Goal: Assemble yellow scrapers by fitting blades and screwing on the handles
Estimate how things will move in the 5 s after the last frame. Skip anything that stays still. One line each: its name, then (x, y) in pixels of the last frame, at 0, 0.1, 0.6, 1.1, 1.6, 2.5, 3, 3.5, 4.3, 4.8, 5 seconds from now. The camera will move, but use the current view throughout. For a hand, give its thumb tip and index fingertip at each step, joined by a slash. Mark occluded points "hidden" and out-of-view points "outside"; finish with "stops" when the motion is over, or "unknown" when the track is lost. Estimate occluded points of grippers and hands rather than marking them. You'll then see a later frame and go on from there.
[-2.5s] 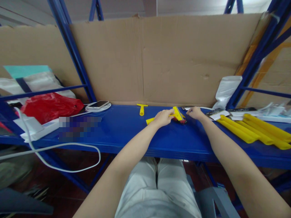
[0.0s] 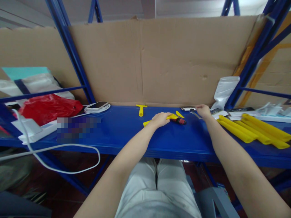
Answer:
yellow scraper with long handle: (160, 119) (160, 120) (160, 120) (160, 119) (160, 120) (160, 119) (159, 113) (161, 118) (162, 118) (159, 119) (158, 119)
red and black screwdriver: (179, 121) (179, 121) (179, 121) (179, 121) (179, 121) (179, 121) (179, 121) (179, 121) (179, 121) (173, 118) (174, 118)
left hand: (169, 120)/(172, 114) (169, 120)/(172, 114) (169, 120)/(172, 113) (169, 120)/(172, 113) (169, 120)/(172, 114) (169, 118)/(172, 112) (166, 106)/(166, 106) (169, 111)/(169, 110) (170, 112)/(170, 111) (164, 111)/(164, 110) (162, 111)/(162, 110)
right hand: (195, 110)/(193, 107) (195, 113)/(194, 110) (194, 115)/(192, 114) (193, 115)/(190, 115) (192, 115)/(190, 115) (191, 117)/(188, 117) (184, 108)/(181, 108) (173, 107)/(174, 106) (173, 108)/(174, 106) (175, 123)/(172, 118) (178, 124)/(175, 119)

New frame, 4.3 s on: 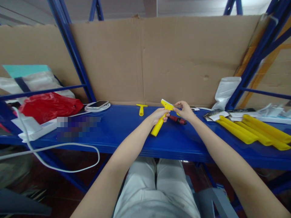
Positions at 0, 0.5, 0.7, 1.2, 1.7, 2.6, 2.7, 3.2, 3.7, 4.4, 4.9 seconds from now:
red and black screwdriver: (177, 120) (174, 118) (175, 118) (177, 106) (184, 101) (185, 100) (185, 100) (184, 100) stops
left hand: (170, 111)/(170, 111) (164, 111)/(164, 110) (162, 111)/(162, 110) (161, 111)/(161, 109) (161, 112)/(161, 111) stops
right hand: (173, 108)/(174, 105) (175, 123)/(173, 118) (178, 124)/(176, 119) (180, 101)/(182, 102) (194, 90)/(196, 95) (195, 90)/(197, 95) (195, 91)/(197, 95) (192, 95)/(194, 93) (194, 90)/(193, 94) (194, 90)/(195, 97) (190, 93)/(196, 98)

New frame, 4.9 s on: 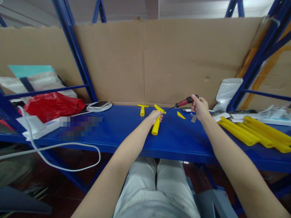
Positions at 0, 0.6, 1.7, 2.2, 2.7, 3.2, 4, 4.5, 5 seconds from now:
right hand: (191, 94)/(197, 99) (189, 96)/(193, 101) (188, 96)/(195, 101) (188, 96)/(191, 101) (188, 96)/(194, 102) (188, 96)/(191, 101) stops

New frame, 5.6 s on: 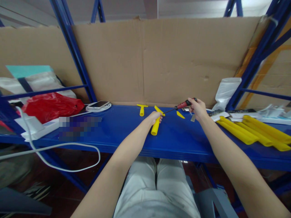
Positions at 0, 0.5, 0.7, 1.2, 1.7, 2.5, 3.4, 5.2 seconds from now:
red and black screwdriver: (182, 105) (182, 105) (182, 105) (183, 105) (183, 106) (180, 109) (168, 117) (169, 115)
right hand: (187, 97)/(191, 101) (187, 97)/(192, 102) (187, 97)/(192, 102) (187, 97)/(192, 102) (188, 97)/(193, 103) (186, 99)/(189, 103) (176, 115)/(176, 117) (190, 114)/(186, 111)

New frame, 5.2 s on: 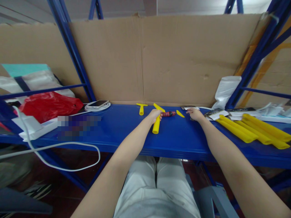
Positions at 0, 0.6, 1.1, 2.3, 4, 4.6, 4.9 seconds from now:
yellow scraper with long handle: (157, 119) (157, 119) (163, 118) stops
left hand: (162, 111)/(164, 111) (163, 112)/(164, 111) (168, 114)/(164, 104) (170, 115)/(172, 105) (165, 119)/(170, 106) stops

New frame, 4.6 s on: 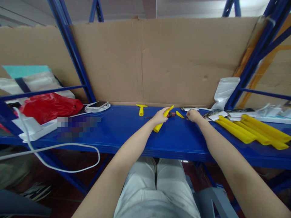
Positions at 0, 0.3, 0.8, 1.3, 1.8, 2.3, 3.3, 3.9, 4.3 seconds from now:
red and black screwdriver: (171, 114) (171, 114) (171, 114) (171, 114) (171, 114) (171, 114) (171, 114) (169, 115) (179, 107)
left hand: (165, 119)/(170, 108) (165, 119)/(170, 108) (165, 119)/(170, 107) (165, 119)/(170, 107) (167, 117)/(169, 105) (172, 118)/(173, 105) (169, 114)/(168, 103) (163, 111)/(159, 103) (163, 114)/(159, 105)
right hand: (189, 117)/(186, 117) (188, 116)/(184, 116) (188, 114)/(185, 115) (187, 116)/(184, 117) (186, 115)/(183, 115) (175, 106)/(178, 105) (173, 110)/(175, 108) (171, 116)/(170, 114) (184, 98)/(186, 103)

